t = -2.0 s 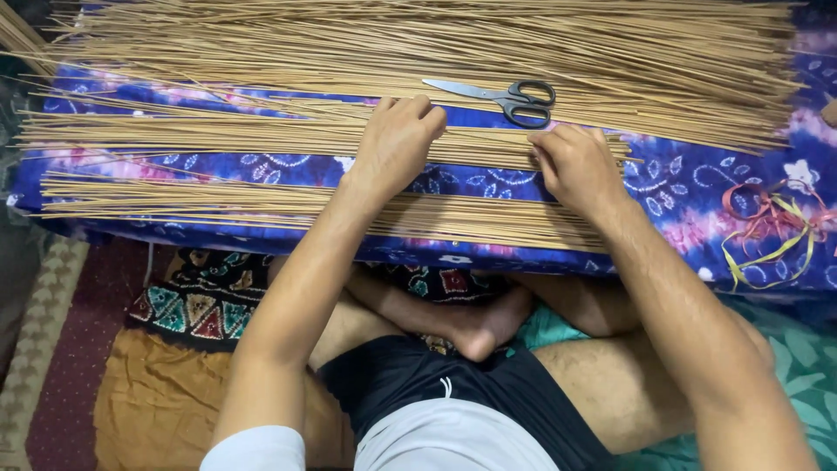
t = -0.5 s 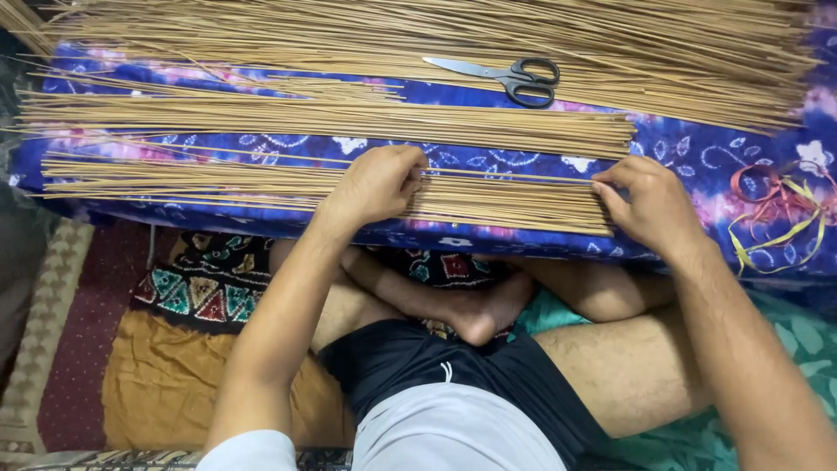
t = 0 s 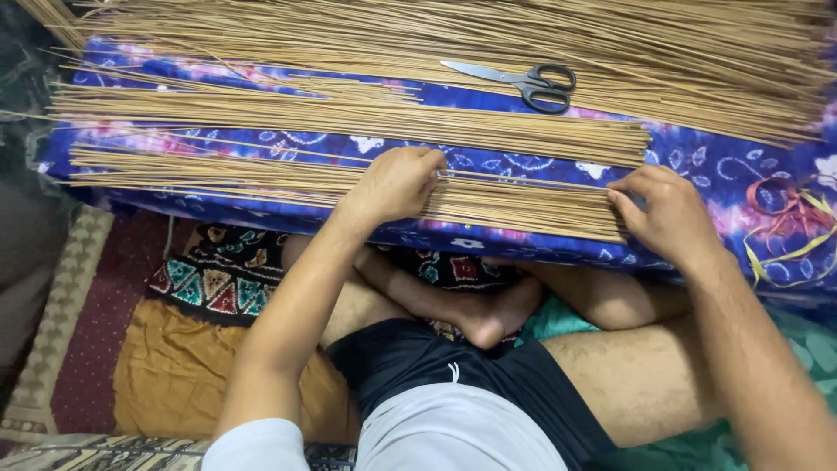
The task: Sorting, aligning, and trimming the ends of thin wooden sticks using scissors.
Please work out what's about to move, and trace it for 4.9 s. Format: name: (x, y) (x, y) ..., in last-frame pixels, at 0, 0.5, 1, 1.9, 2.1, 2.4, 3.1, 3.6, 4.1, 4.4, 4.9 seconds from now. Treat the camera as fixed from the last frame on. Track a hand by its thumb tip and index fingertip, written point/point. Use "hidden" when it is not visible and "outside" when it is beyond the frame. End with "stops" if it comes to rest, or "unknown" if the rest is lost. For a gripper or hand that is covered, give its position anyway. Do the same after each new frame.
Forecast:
pair of thin wooden sticks: (333, 157) (342, 159) (358, 156) (370, 159) (410, 160) (425, 166) (508, 180) (608, 220) (636, 239) (604, 246) (570, 241)
left hand: (427, 180)/(435, 168) (429, 167)/(439, 159) (460, 162)/(462, 157) (470, 169)/(472, 173) (494, 174)/(498, 177) (498, 182)/(497, 184) (503, 183)/(507, 169) (476, 177)/(490, 135) (444, 165)/(456, 122) (485, 189)/(503, 135) (465, 156)/(440, 125)
right hand: (617, 195)/(617, 190) (624, 198)/(621, 187) (657, 172)/(672, 152) (665, 172)/(714, 120) (547, 192)/(543, 177) (547, 194)/(544, 190) (548, 204)/(541, 193) (537, 208)/(530, 196) (590, 224)/(574, 210) (527, 226)/(518, 210) (544, 202)/(512, 185)

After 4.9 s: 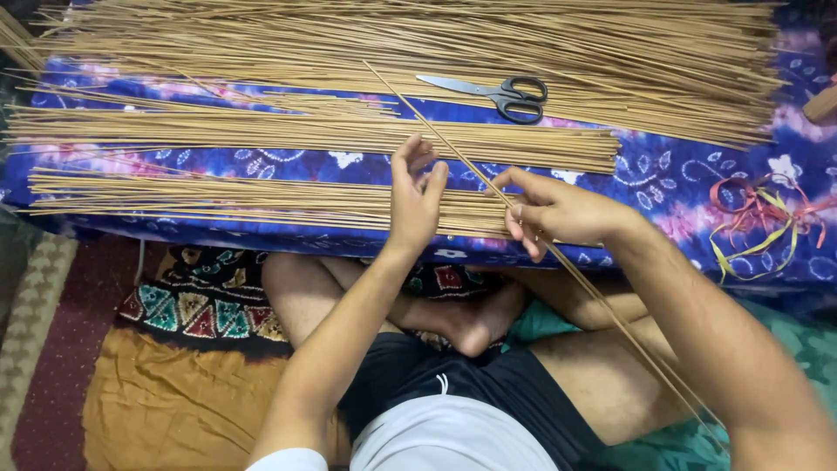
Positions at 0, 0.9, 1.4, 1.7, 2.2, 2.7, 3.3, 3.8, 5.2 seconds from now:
black-handled scissors: (496, 94) (497, 99) (518, 98) (486, 104) (449, 114) (447, 115) (459, 113) (447, 120) (467, 114)
pair of thin wooden sticks: (549, 246) (535, 265) (533, 256) (533, 254) (526, 251) (522, 251) (520, 255) stops
left hand: (444, 167)/(417, 137) (432, 152)/(445, 138) (444, 147)/(456, 135) (442, 148)/(456, 135) (449, 150)/(462, 139) (449, 152)/(464, 139) (450, 151)/(465, 139) (454, 155)/(469, 146) (454, 155)/(469, 144)
right hand: (522, 209)/(491, 195) (526, 114)/(526, 100) (540, 138)/(557, 112) (505, 132)/(549, 121) (467, 139)/(507, 107) (472, 141)/(511, 108) (491, 136)/(517, 104) (488, 121)/(505, 112) (506, 119)/(520, 99)

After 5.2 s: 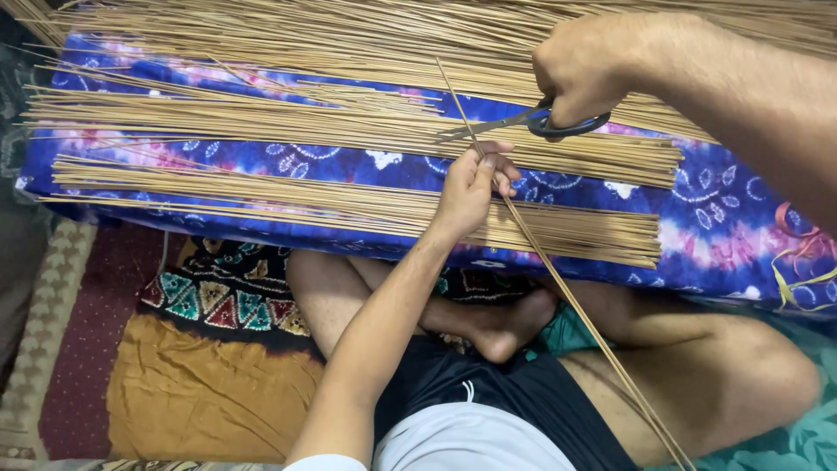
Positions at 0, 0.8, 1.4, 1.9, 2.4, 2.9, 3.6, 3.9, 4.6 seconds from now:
black-handled scissors: (521, 119) (501, 125) (523, 118) (532, 119) (536, 119) (538, 120) (519, 110) (518, 112) (536, 88)
pair of thin wooden sticks: (551, 268) (553, 271) (552, 270) (549, 270) (550, 269) (549, 270) (548, 270) (549, 271) (570, 304)
right hand: (558, 126)/(574, 104) (550, 120)/(568, 111) (564, 112)/(578, 100) (562, 158)/(587, 118) (579, 152)/(588, 109) (591, 135)/(566, 114) (557, 113)/(568, 107) (551, 108)/(573, 115) (544, 104)/(558, 76)

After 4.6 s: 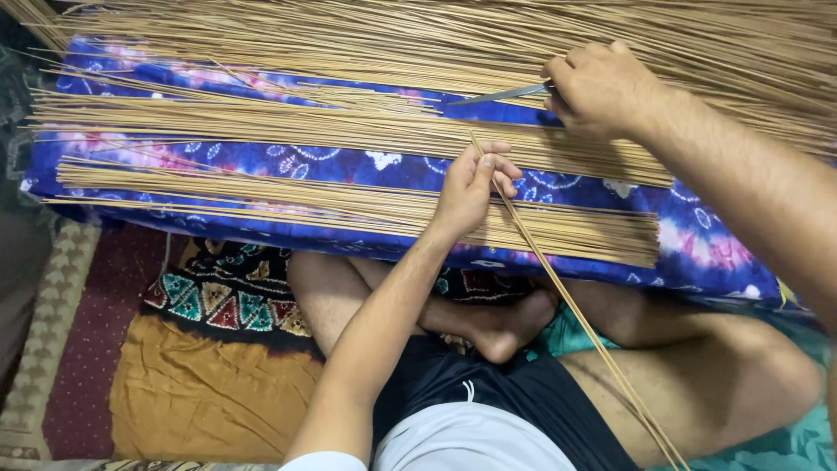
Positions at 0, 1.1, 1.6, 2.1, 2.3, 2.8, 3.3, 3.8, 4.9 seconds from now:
black-handled scissors: (536, 89) (554, 110) stops
pair of thin wooden sticks: (573, 305) (622, 240) (608, 211) (574, 202) (527, 202) (415, 190) (367, 191) (368, 192) hidden
left hand: (492, 157)/(507, 148) (373, 117)/(369, 96) (491, 194)/(498, 195) (458, 191)/(476, 189) (500, 201)/(508, 204) (489, 198)/(493, 200) (469, 204)/(476, 200) (468, 210)/(471, 203) (472, 176)/(479, 159)
right hand: (544, 104)/(558, 76) (558, 213)/(554, 226) (533, 201)/(533, 200) (569, 208)/(572, 211) (545, 214)/(551, 215) (574, 215)/(576, 214) (655, 230)/(649, 220) (648, 241)/(651, 230) (600, 171)/(604, 155)

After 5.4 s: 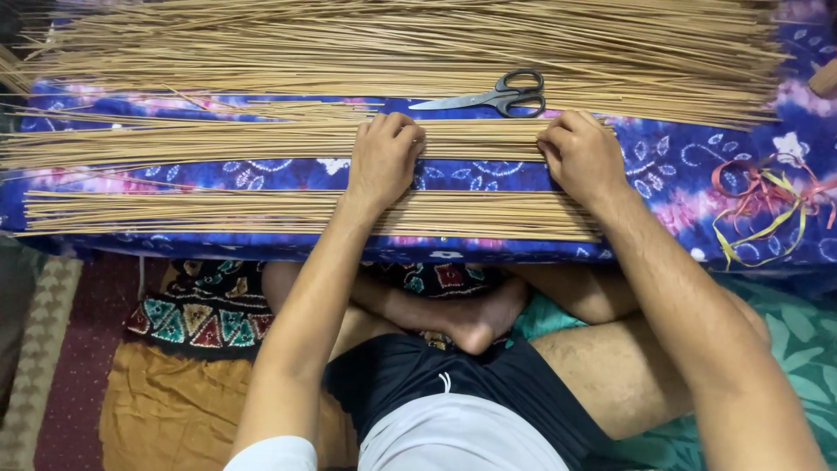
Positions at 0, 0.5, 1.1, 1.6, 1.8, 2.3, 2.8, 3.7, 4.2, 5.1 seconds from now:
pair of thin wooden sticks: hidden (309, 144) (305, 175) (306, 176) (306, 175) (307, 177) (315, 169) (340, 186) (347, 188) (353, 186)
left hand: (419, 145)/(420, 139) (419, 135)/(421, 145) (407, 188)/(411, 176) (412, 188)/(414, 178) (411, 186)/(414, 178) (413, 188)/(414, 183) (404, 173)/(401, 168) (432, 184)/(423, 190) (431, 186)/(420, 198) (465, 197)/(460, 200)
right hand: (543, 143)/(545, 141) (577, 162)/(572, 158) (571, 189)/(568, 182) (571, 195)/(567, 187) (569, 197)/(566, 189) (570, 202)/(567, 195) (598, 179)/(586, 161) (617, 167)/(638, 142) (620, 168)/(648, 140) (511, 206)/(504, 192)

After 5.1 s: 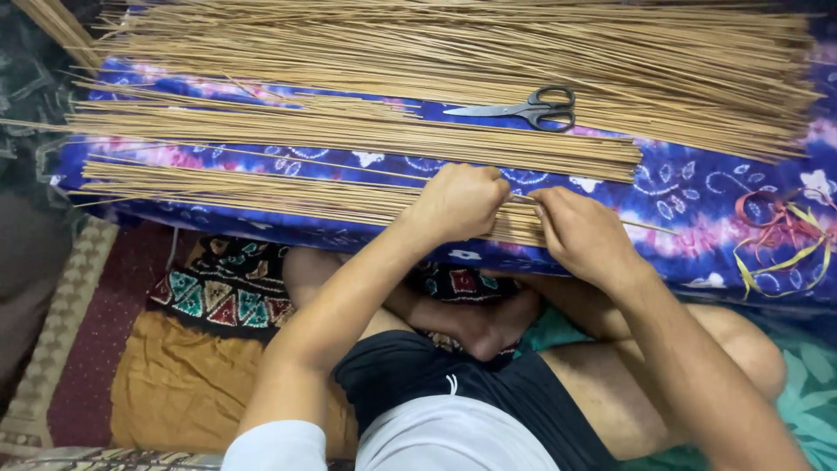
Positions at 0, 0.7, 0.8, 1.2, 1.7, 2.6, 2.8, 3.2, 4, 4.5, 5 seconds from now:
black-handled scissors: (523, 110) (523, 110) (523, 110) (523, 110) (523, 110) (523, 110) (523, 110) (523, 110) (554, 105) (526, 112) (503, 114)
pair of thin wooden sticks: (386, 177) (498, 185) (505, 192) (586, 209) (610, 233) (572, 238) (577, 247) (558, 253) (542, 250) stops
left hand: (494, 199)/(487, 201) (478, 181)/(478, 185) (495, 187)/(495, 192) (453, 173)/(454, 176) (501, 191)/(492, 191) (515, 202)/(512, 177) (500, 184)/(496, 170) (487, 149)/(504, 137) (480, 152)/(493, 144) stops
right hand: (538, 211)/(532, 198) (557, 214)/(551, 207) (545, 218)/(538, 207) (599, 221)/(596, 221) (554, 224)/(548, 218) (557, 218)/(533, 201) (557, 211)/(532, 198) (549, 197)/(537, 182) (601, 124)/(587, 103) (531, 147)/(580, 129) (516, 146)/(565, 120)

